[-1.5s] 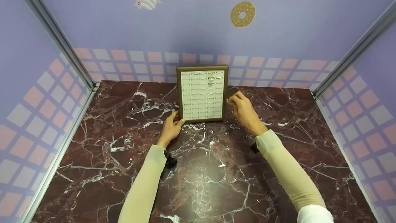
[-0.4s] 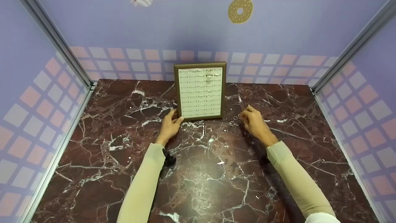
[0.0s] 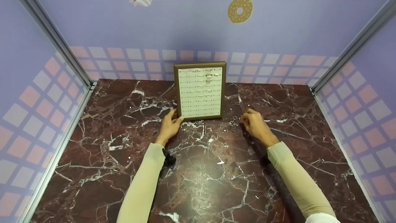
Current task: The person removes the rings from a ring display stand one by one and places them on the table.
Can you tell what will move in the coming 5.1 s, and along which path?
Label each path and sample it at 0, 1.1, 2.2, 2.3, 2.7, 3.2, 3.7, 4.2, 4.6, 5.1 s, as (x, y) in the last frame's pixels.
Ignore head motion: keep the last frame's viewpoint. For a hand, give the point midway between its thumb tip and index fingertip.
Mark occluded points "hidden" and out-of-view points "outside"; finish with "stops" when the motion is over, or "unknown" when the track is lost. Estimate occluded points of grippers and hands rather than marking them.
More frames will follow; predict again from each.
small silver ring: (209, 79) (209, 79) (209, 79) (209, 79) (209, 79) (208, 79) (209, 78) (212, 81) (215, 89) (221, 98)
right hand: (241, 118) (240, 119) (216, 89) (214, 87) (208, 80) (206, 79) (207, 79) (211, 82) (215, 87) (221, 97)

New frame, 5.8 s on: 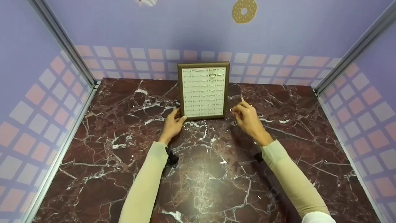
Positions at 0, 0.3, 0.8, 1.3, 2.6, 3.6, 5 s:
small silver ring: (231, 110) (232, 117) (233, 125) (234, 128) stops
right hand: (231, 109) (232, 117) (233, 127) (233, 128) (222, 95) (213, 76) (212, 74)

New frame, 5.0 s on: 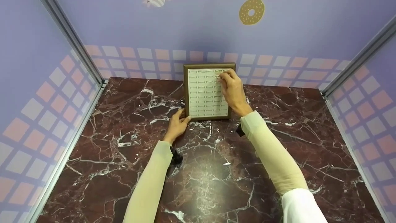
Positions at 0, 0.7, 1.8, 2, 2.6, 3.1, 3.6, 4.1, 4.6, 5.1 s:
small silver ring: (218, 77) (226, 83) (234, 102) (236, 106) (242, 121) (244, 127) stops
right hand: (218, 75) (225, 83) (233, 101) (236, 105) (242, 119) (244, 126) (243, 128) (242, 121) (232, 104) (225, 85)

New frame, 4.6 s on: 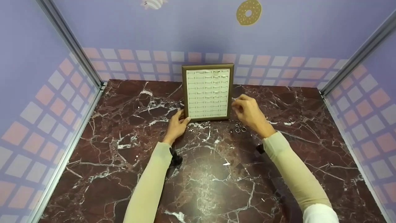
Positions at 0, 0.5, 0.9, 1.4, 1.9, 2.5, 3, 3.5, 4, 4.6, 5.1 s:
small silver ring: (217, 71) (217, 71) (217, 71) (217, 71) (217, 71) (219, 72) (223, 76) (230, 87) (235, 99) (244, 113) (248, 123)
right hand: (231, 105) (223, 86) (218, 76) (216, 71) (216, 70) (218, 71) (223, 75) (229, 86) (236, 99) (245, 113) (249, 122)

